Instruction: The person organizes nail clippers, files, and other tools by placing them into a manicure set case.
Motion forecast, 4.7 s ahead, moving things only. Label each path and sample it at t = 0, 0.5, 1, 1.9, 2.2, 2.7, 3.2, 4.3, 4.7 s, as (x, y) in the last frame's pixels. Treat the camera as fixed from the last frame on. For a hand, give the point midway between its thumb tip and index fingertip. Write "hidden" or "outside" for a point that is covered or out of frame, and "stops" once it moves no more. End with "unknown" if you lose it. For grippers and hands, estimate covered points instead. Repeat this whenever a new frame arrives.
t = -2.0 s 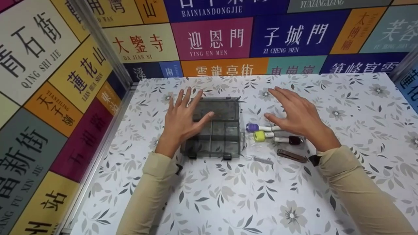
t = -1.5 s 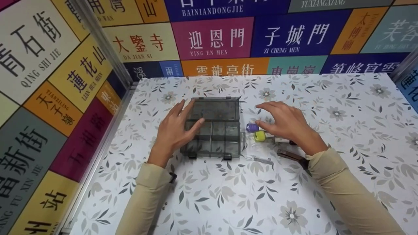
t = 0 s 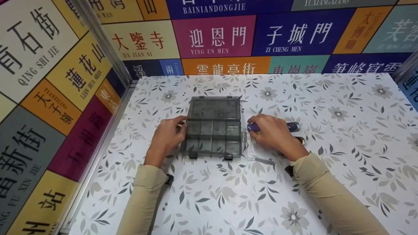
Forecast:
purple nail polish bottle with white cap: (254, 127) (254, 127) (252, 124) (229, 126) (224, 131) stops
right hand: (254, 125) (254, 125) (253, 121) (243, 110) (240, 113) (227, 126) (225, 129) (260, 126) (263, 132)

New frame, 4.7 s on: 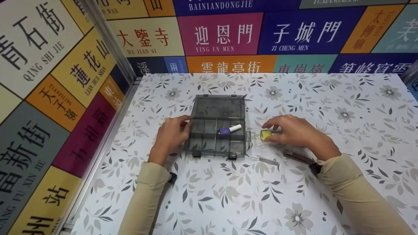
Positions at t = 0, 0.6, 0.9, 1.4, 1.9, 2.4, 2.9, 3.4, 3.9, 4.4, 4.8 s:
yellow nail polish bottle with white cap: (268, 135) (269, 135) (269, 135) (264, 131) (256, 127) (247, 126) (239, 127) (233, 128) stops
right hand: (268, 131) (269, 133) (269, 133) (265, 128) (257, 125) (247, 124) (239, 125) (233, 126) (232, 128) (239, 123) (255, 118)

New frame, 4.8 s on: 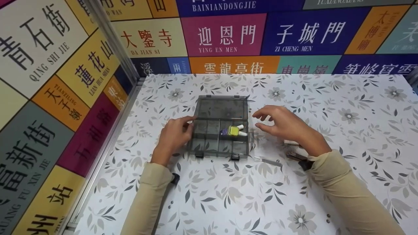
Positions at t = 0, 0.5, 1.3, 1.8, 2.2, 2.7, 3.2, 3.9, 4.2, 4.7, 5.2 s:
navy nail polish bottle with white cap: hidden hidden (296, 128) (296, 128) (295, 127) (288, 124) (276, 123) (256, 122) (245, 122) (231, 122) (223, 123)
right hand: (258, 119) (280, 120) (300, 126) (299, 125) (299, 126) (292, 123) (281, 123) (262, 122) (252, 122) (236, 122) (228, 123)

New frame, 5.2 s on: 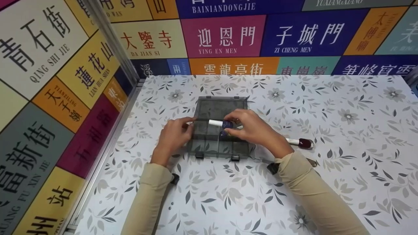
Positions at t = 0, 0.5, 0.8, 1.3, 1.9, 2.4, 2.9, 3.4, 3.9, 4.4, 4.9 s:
navy nail polish bottle with white cap: (223, 124) (215, 125) (212, 123) (209, 122) (206, 126) stops
right hand: (228, 124) (221, 123) (218, 122) (214, 121) (213, 123) (218, 121) (239, 118) (261, 119) (280, 125) (292, 130) (303, 136)

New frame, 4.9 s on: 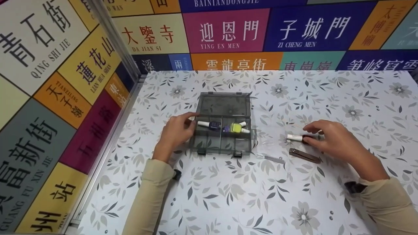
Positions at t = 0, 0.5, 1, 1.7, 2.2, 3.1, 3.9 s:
dark red nail polish bottle with white cap: (302, 138) (303, 138) (302, 138) (297, 133) (281, 130) (244, 127) (221, 125)
right hand: (307, 132) (308, 137) (308, 137) (302, 133) (286, 129) (249, 127) (226, 125)

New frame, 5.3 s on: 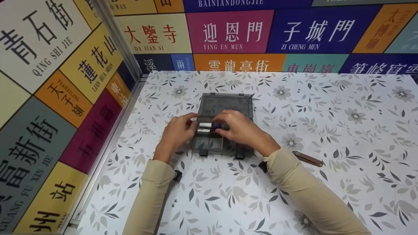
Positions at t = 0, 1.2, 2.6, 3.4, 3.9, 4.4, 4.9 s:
right hand: (218, 123) (252, 125) (275, 143) (272, 144) (272, 141) (274, 142) (270, 140)

